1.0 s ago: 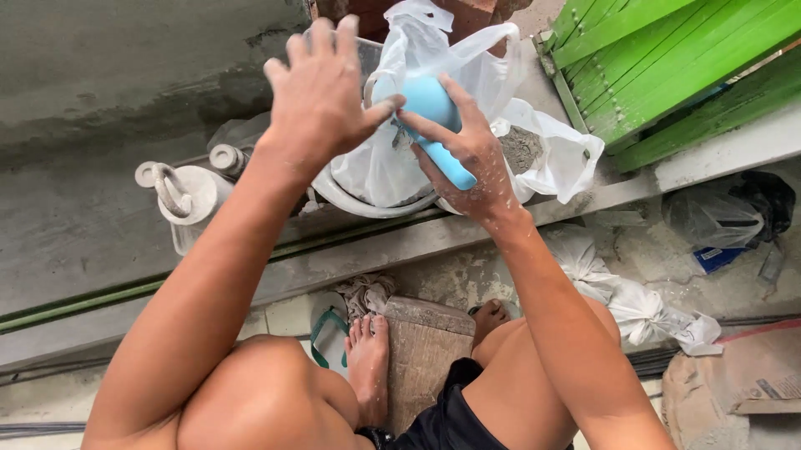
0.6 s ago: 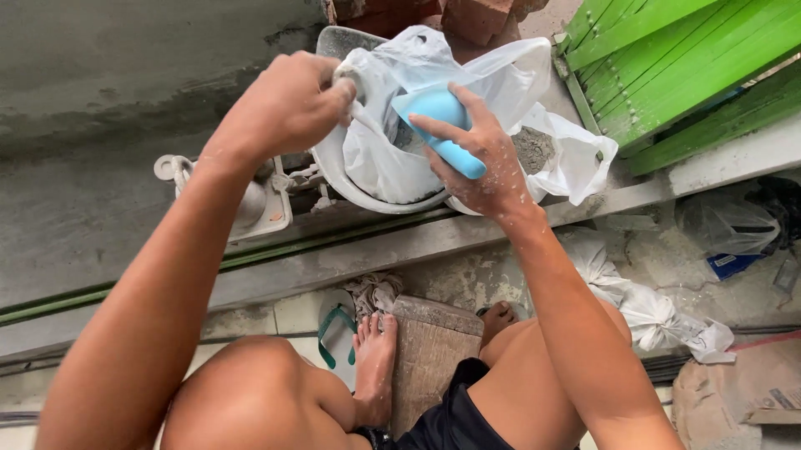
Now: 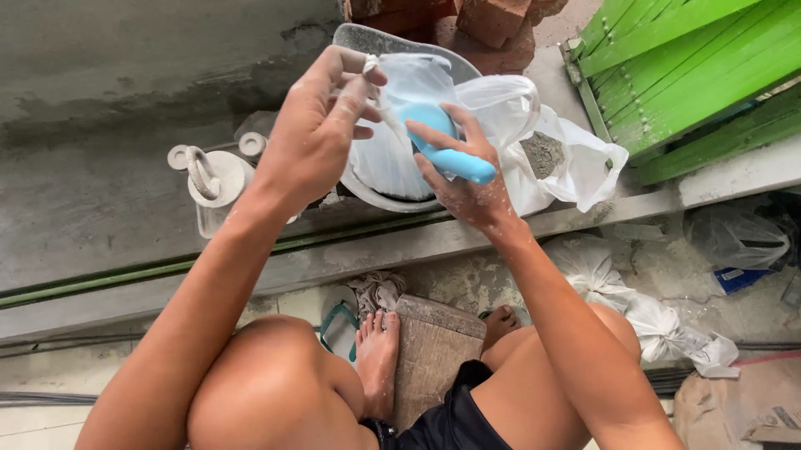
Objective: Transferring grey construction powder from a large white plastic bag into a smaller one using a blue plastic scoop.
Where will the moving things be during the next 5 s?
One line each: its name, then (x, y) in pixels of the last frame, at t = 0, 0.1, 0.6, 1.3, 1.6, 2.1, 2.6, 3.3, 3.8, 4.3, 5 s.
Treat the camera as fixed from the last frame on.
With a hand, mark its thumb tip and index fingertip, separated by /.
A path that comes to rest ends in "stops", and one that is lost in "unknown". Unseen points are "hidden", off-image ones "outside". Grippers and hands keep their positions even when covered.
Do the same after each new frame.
blue plastic scoop: (438, 140) (425, 148) (453, 135) (517, 105) (609, 125) (675, 185) (579, 158) (583, 153) (648, 126) (616, 87) (460, 129)
large white plastic bag: (400, 131) (396, 133) (405, 140) (412, 142) (428, 129) (429, 121) (432, 125) (426, 125) (434, 119) (430, 128) (420, 132)
left hand: (366, 82)/(378, 88) (380, 86)/(389, 85) (418, 107)/(414, 71) (389, 102)/(381, 68) (372, 79)/(357, 92) (523, 188)/(550, 163) (491, 180)/(501, 179) (484, 196)/(511, 185) (466, 193)/(514, 187) (400, 96)/(375, 18) (415, 90)/(397, 123)
right hand: (418, 160)/(410, 129) (407, 161)/(401, 129) (446, 125)/(448, 98) (572, 113)/(564, 78) (677, 148)/(668, 113) (730, 195)/(734, 169) (591, 156)/(604, 132) (577, 156)/(577, 130) (675, 131)/(699, 101) (675, 145)/(718, 90) (450, 159)/(444, 131)

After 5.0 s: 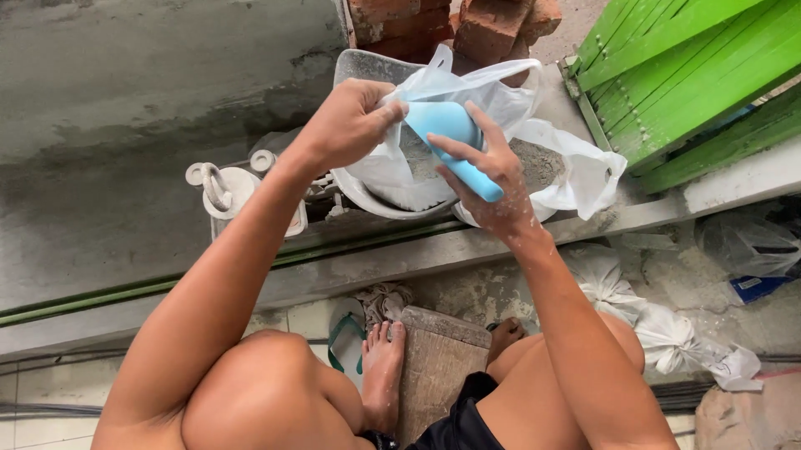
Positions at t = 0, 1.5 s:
blue plastic scoop: (448, 135) (497, 97)
left hand: (404, 100)/(389, 130) (355, 61)/(328, 96)
right hand: (440, 163)/(433, 137) (556, 105)/(551, 79)

